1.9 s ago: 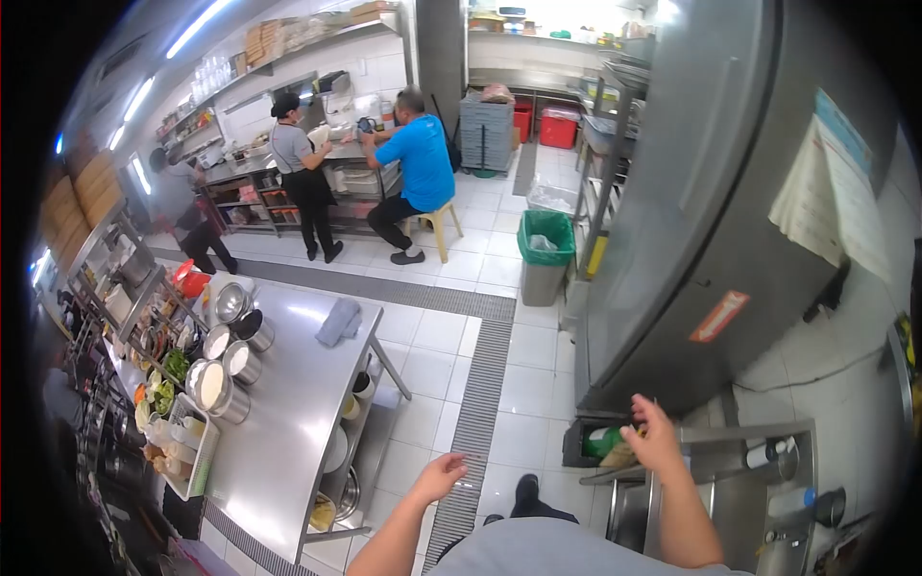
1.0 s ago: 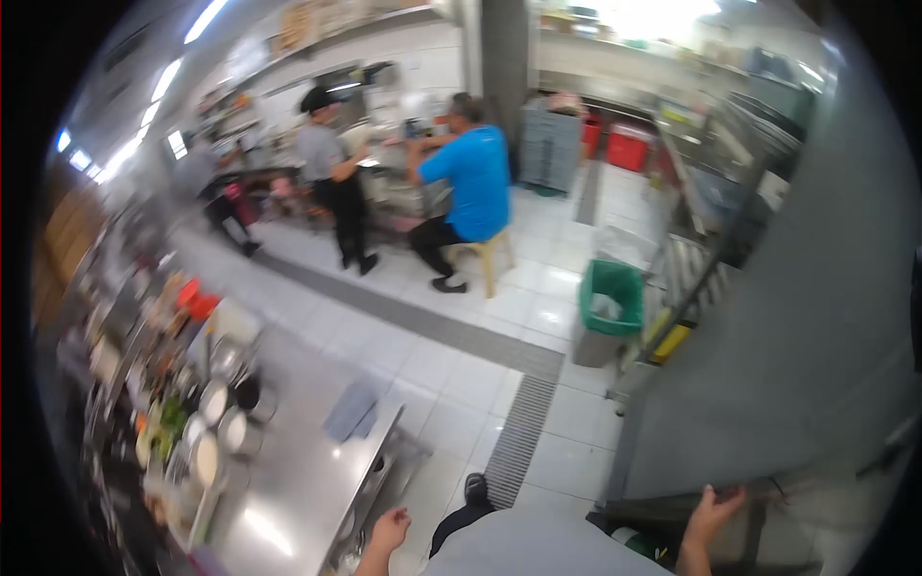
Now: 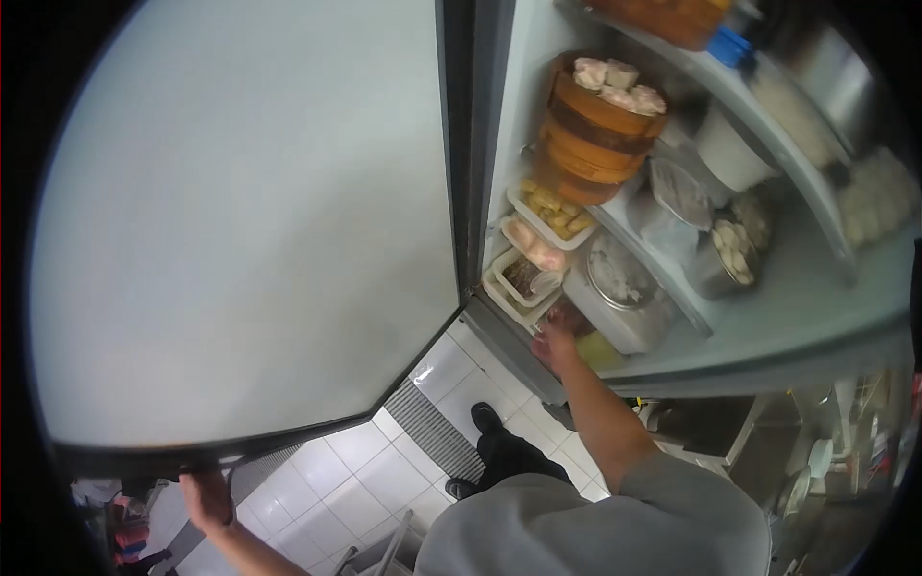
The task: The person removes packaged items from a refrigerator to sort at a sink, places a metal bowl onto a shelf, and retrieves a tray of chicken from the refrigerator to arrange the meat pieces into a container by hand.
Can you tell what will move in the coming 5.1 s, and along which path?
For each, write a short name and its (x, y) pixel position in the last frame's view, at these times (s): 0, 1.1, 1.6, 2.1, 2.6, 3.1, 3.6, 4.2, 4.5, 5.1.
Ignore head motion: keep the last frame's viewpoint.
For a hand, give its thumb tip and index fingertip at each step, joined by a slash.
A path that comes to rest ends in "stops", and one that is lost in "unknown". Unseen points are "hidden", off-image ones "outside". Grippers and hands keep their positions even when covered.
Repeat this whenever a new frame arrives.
steel refrigerator door: (259, 238) (262, 235) (262, 235) (322, 213) (382, 239) (511, 311) hidden hidden hidden hidden
white perforated plastic basket: (519, 292) (512, 296) (433, 396) (546, 474) (645, 562) outside outside (777, 538) (780, 524) (790, 527)
small white tray of brown food: (523, 276) (555, 377) (520, 280) (520, 280) (520, 280) hidden hidden hidden hidden hidden
plastic bag of clams: hidden hidden (581, 529) (581, 529) (581, 529) (581, 529) (581, 529) (581, 529) (581, 529) (761, 538)
plastic bag of clams: hidden hidden (811, 531) (811, 531) (811, 531) (811, 531) (811, 531) (811, 531) (811, 531) (792, 521)
left hand: (185, 477)/(187, 443) (498, 309)/(491, 315) (403, 440)/(407, 434) (189, 352)/(204, 334) (378, 417)/(386, 401) (542, 386)/(529, 356) (659, 500)/(657, 491) (785, 490)/(787, 471) (775, 487)/(779, 468) (755, 519)/(760, 505)
right hand: (540, 318)/(541, 324) (574, 410)/(570, 407) (501, 376)/(508, 366) (584, 481)/(573, 463) outside/(648, 567) outside outside (784, 542)/(778, 545) (790, 517)/(787, 516) (778, 531)/(781, 524)

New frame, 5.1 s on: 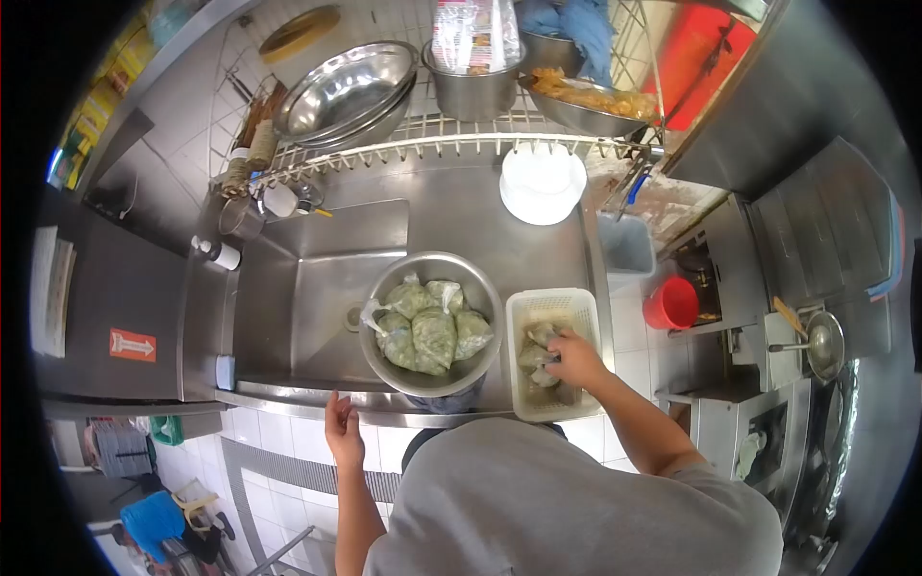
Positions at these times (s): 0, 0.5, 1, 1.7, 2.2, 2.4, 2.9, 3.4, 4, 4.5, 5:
plastic bag of clams: (539, 372) (525, 279) (488, 265) stops
plastic bag of clams: (565, 383) (563, 300) (542, 260) stops
plastic bag of clams: (543, 338) (531, 267) (525, 235) stops
plastic bag of green food: (471, 334) (471, 334) (450, 331) (563, 307) (552, 319) (549, 315) hidden hidden hidden hidden hidden
plastic bag of green food: (434, 340) (434, 340) (434, 340) (475, 334) (519, 337) (516, 340) (518, 353) hidden hidden hidden hidden
plastic bag of green food: (409, 300) (409, 300) (409, 300) (409, 300) (409, 300) (423, 297) (533, 292) (562, 322) (553, 326) stops
plastic bag of green food: hidden hidden hidden hidden hidden (466, 334) (466, 334) (466, 334) (456, 340) (449, 340) (550, 374)
plastic bag of green food: (444, 297) (444, 297) (444, 297) (444, 297) (444, 297) (444, 297) (444, 297) (444, 297) (444, 297) (434, 313) (522, 342)
plastic bag of green food: (398, 340) (398, 340) (398, 340) (398, 340) (398, 340) (398, 340) (398, 340) (398, 340) (428, 343) (425, 356) (447, 351)
left hand: (353, 409)/(335, 388) (344, 442)/(330, 427) (383, 372)/(375, 347) (468, 334)/(462, 324) (508, 317)/(514, 295) (406, 303)/(398, 273) (513, 292)/(509, 284) (535, 332)/(547, 312) (403, 334)/(405, 305) (408, 353)/(404, 324) (433, 341)/(436, 329)
right hand: (551, 368)/(552, 349) (543, 275)/(544, 259) (441, 337)/(443, 312) (568, 322)/(575, 311) (541, 343)/(547, 321) (537, 350)/(541, 325) (518, 365)/(526, 337) (537, 365)/(538, 342) (472, 341)/(455, 312) (447, 316)/(428, 297) (565, 369)/(564, 348)

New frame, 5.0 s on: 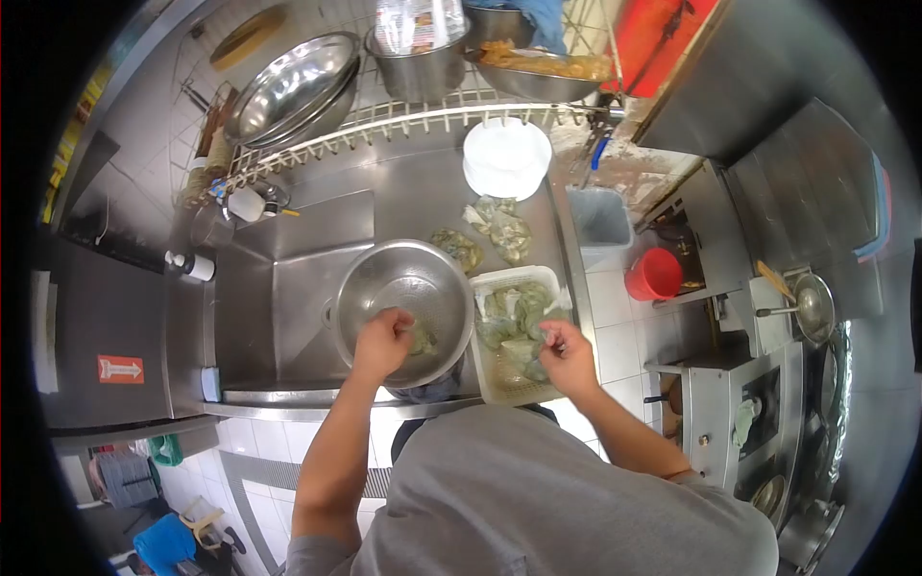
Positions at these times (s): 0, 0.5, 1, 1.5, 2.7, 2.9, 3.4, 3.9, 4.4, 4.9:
plastic bag of clams: (457, 249) (457, 249) (457, 249) (457, 249) (483, 225) (498, 245) (513, 351) (509, 365) (514, 364) (502, 351)
plastic bag of clams: (511, 239) (511, 239) (511, 239) (511, 239) (546, 344) (557, 340) (552, 354) stops
plastic bag of clams: (493, 215) (493, 215) (493, 215) (493, 215) (493, 215) (493, 215) (494, 216) (513, 287) (518, 304) (526, 304)
plastic bag of green food: (527, 354) (540, 361) (535, 364) (549, 357) hidden hidden hidden hidden hidden hidden
plastic bag of green food: (416, 338) (516, 364) (505, 356) (526, 368) (511, 363) (511, 363) hidden hidden hidden hidden
left hand: (404, 330)/(406, 318) (499, 359)/(500, 358) (501, 381)/(500, 371) (518, 378)/(521, 366) (478, 214)/(482, 209) (486, 225)/(494, 222) (505, 356)/(512, 331) (499, 387)/(500, 362) (512, 381)/(513, 344) (480, 359)/(471, 314)
right hand: (541, 348)/(538, 326) (553, 379)/(554, 366) (530, 369)/(531, 359) (549, 304)/(556, 284) (553, 365)/(554, 358) (559, 371)/(558, 363) (502, 240)/(505, 222) (539, 283)/(537, 275) (523, 319)/(523, 285) (583, 336)/(590, 315)

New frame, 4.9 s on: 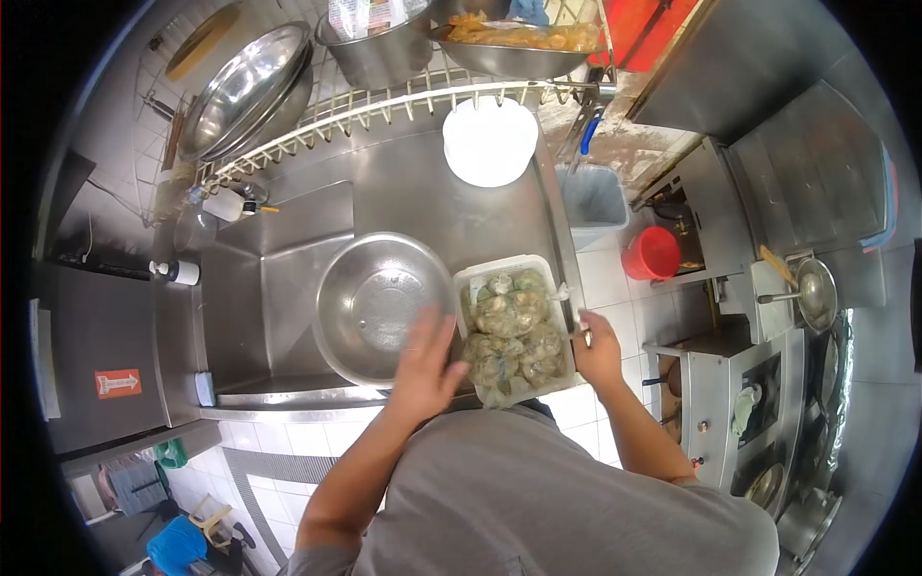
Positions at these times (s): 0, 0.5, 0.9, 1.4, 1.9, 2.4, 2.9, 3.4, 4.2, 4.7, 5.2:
white perforated plastic basket: (516, 328) (515, 330) (549, 324) (388, 361) (216, 470) (169, 458) (180, 431) (317, 438) (545, 340) (518, 325) (518, 325)
left hand: (463, 361)/(451, 315) (347, 377)/(318, 363) (330, 401)/(304, 384) (269, 423)/(273, 387) (205, 494)/(186, 472) (148, 478)/(150, 460) (150, 490)/(153, 479) (111, 474)/(108, 466) (89, 466)/(84, 462) (83, 470)/(84, 466) (135, 485)/(133, 486)
right hand: (574, 330)/(582, 307) (559, 354)/(561, 353) (592, 361)/(583, 355) (466, 398)/(452, 392) (253, 458)/(244, 448) (191, 447)/(188, 436) (192, 442)/(193, 424) (335, 472)/(348, 448) (546, 369)/(552, 359) (481, 368)/(497, 361) (382, 325)/(409, 308)

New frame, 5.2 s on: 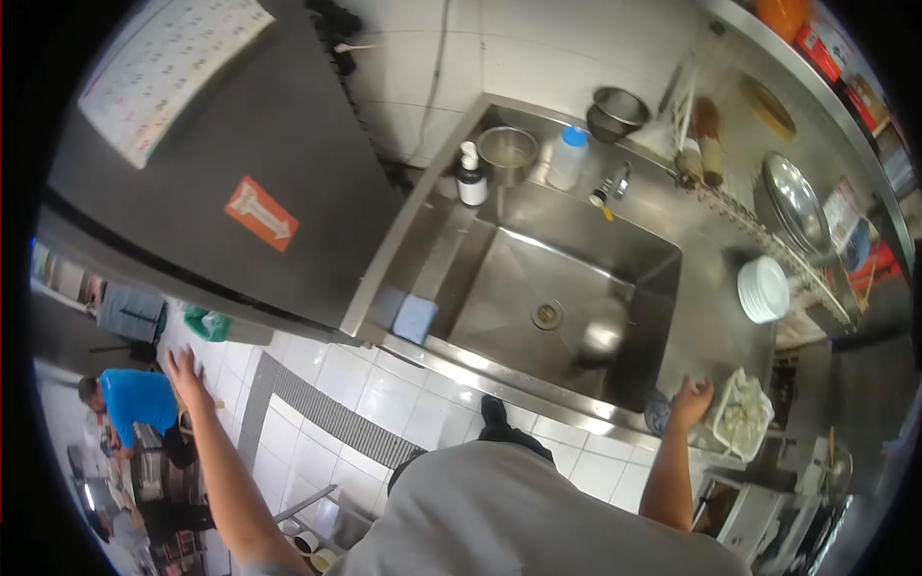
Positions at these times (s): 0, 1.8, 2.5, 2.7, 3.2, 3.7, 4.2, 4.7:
perforated steel bowl: (588, 328) (511, 296) (186, 487) (163, 483) (193, 513) (172, 529) (178, 549) outside
left hand: (182, 349)/(170, 344) (339, 422)/(307, 402) (202, 484)/(221, 462) (177, 496)/(193, 475) (214, 535)/(218, 529) (189, 540)/(193, 538) (184, 547)/(192, 548) (200, 575)/(206, 574)
right hand: (686, 376)/(706, 374) (561, 288)/(562, 278) (207, 477)/(205, 469) (192, 478)/(184, 473) (144, 487)/(139, 482) (212, 375)/(215, 370) (174, 438)/(175, 432) (174, 542)/(178, 544)

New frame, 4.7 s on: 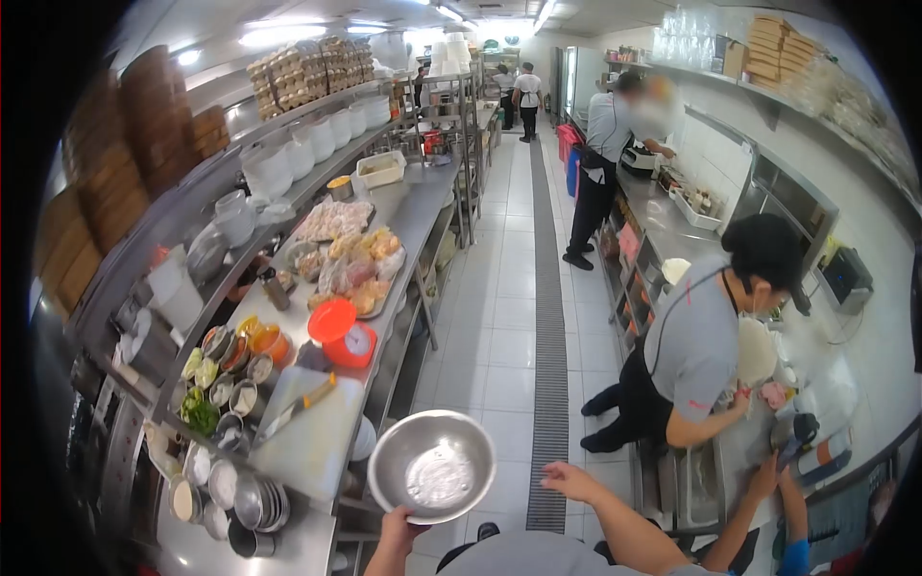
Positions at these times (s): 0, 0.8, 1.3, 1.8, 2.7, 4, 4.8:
perforated steel bowl: (431, 467) (464, 284) (605, 299) (577, 260) (527, 152) (461, 97) (446, 66)
left hand: (411, 506)/(416, 500) (422, 337)/(411, 347) (446, 226)/(440, 229) (441, 241)/(419, 229) (508, 148)/(507, 144) (470, 105)/(468, 103) (451, 71)/(450, 69)
right hand: (544, 480)/(547, 464) (498, 293)/(495, 282) (605, 301)/(607, 314) (578, 261)/(584, 268) (533, 157)/(538, 156) (494, 87)/(494, 82) (452, 58)/(451, 54)

